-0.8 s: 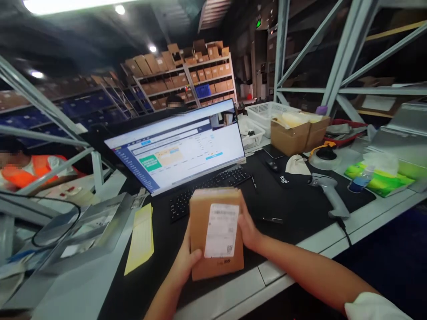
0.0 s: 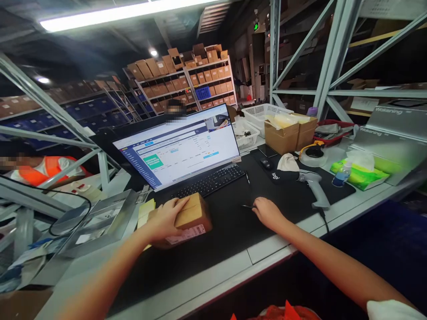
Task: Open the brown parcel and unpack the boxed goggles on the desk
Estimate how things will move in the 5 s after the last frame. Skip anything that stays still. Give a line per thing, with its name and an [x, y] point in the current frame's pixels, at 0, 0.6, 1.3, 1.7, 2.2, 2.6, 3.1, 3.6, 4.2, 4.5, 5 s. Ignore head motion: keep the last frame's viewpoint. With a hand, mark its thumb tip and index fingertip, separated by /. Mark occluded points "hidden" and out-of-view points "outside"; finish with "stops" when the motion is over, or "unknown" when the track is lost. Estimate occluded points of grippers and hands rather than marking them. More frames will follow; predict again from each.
brown cardboard parcel: [183, 220] [176, 232] [170, 230] [172, 228] [174, 224] [174, 226] [184, 231] [217, 226] [234, 212] stops
black utility knife: [250, 207] [222, 239] [212, 227] [212, 222] [211, 222] [250, 160] [217, 240] [233, 190] [263, 249] [264, 240] [267, 237]
left hand: [178, 232]/[184, 198] [202, 240]/[190, 226] [197, 242]/[188, 225] [197, 241]/[189, 224] [198, 236]/[190, 220] [199, 239]/[190, 223] [156, 239]/[157, 235] [213, 268]/[208, 252] [245, 239]/[241, 220] [247, 233]/[249, 213] [247, 232]/[246, 208]
right hand: [254, 209]/[255, 208] [231, 241]/[228, 233] [219, 225]/[214, 220] [220, 220]/[214, 216] [217, 220]/[212, 216] [248, 166]/[250, 163] [217, 244]/[211, 236] [233, 194]/[234, 192] [275, 260]/[264, 244] [274, 250]/[263, 235] [277, 245]/[270, 233]

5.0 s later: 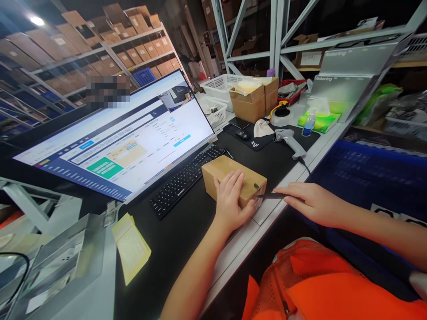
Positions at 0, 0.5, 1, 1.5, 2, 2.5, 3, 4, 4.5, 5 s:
brown cardboard parcel: [234, 182] [234, 183] [233, 188] [206, 199] [207, 198] [212, 202] [216, 204] [206, 207] [209, 207] [213, 203]
black utility knife: [272, 196] [268, 197] [317, 159] [233, 196] [214, 206] hidden hidden hidden hidden hidden
left hand: [253, 199]/[245, 175] [251, 199]/[243, 175] [233, 207]/[241, 189] [198, 232]/[181, 216] [224, 220]/[172, 223] [221, 233]/[179, 217] [211, 188]/[208, 170] [174, 205]/[185, 196] [220, 227]/[207, 233] [225, 250]/[178, 253]
right hand: [285, 198]/[273, 191] [283, 205]/[270, 195] [323, 161]/[321, 157] [247, 195]/[235, 191] [226, 202]/[216, 203] unknown

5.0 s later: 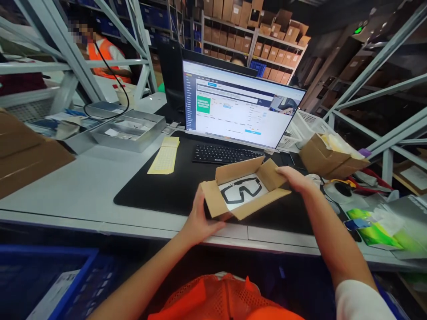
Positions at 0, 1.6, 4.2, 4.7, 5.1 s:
brown cardboard parcel: [244, 189] [235, 167] hidden [79, 165] [79, 165]
white goggles box sleeve: [242, 191] hidden [221, 184] [218, 182] [230, 173]
left hand: [223, 223]/[206, 191] [210, 160]/[220, 164] unknown
right hand: [274, 166]/[269, 175] [244, 174]/[247, 139] [243, 186]/[240, 176] [243, 185]/[241, 175] [254, 178]/[246, 171]

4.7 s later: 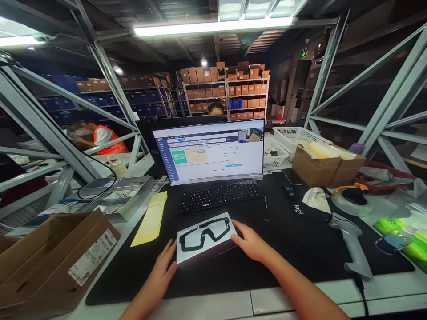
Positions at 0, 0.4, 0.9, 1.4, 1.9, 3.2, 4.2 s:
white goggles box sleeve: [206, 237] [212, 225] [218, 224] [224, 230] [228, 229] [246, 223] [185, 241]
black-lidded inner goggles tray: hidden hidden hidden [197, 226] [200, 228] [196, 222] [212, 199]
left hand: [176, 261]/[174, 242] [186, 240]/[184, 218] [189, 214]/[193, 212] [185, 220]/[189, 227] [185, 222]/[190, 227] [178, 216]/[178, 231] [192, 236]/[188, 197]
right hand: [232, 235]/[231, 220] [237, 225]/[232, 214] [249, 217]/[247, 215] [247, 216]/[246, 210] [249, 213]/[247, 208] [257, 209]/[255, 201] [229, 232]/[232, 207]

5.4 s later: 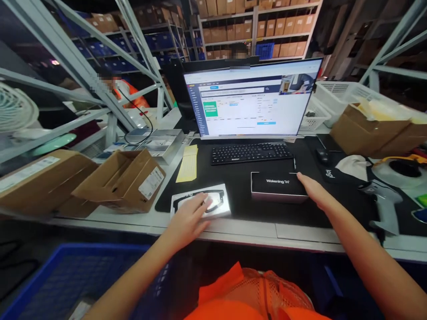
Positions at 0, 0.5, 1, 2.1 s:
white goggles box sleeve: [201, 204] [194, 203] [185, 193] [180, 172]
left hand: [207, 220]/[212, 202] [179, 218]/[178, 201] [176, 200]/[158, 172] [212, 193]/[206, 182]

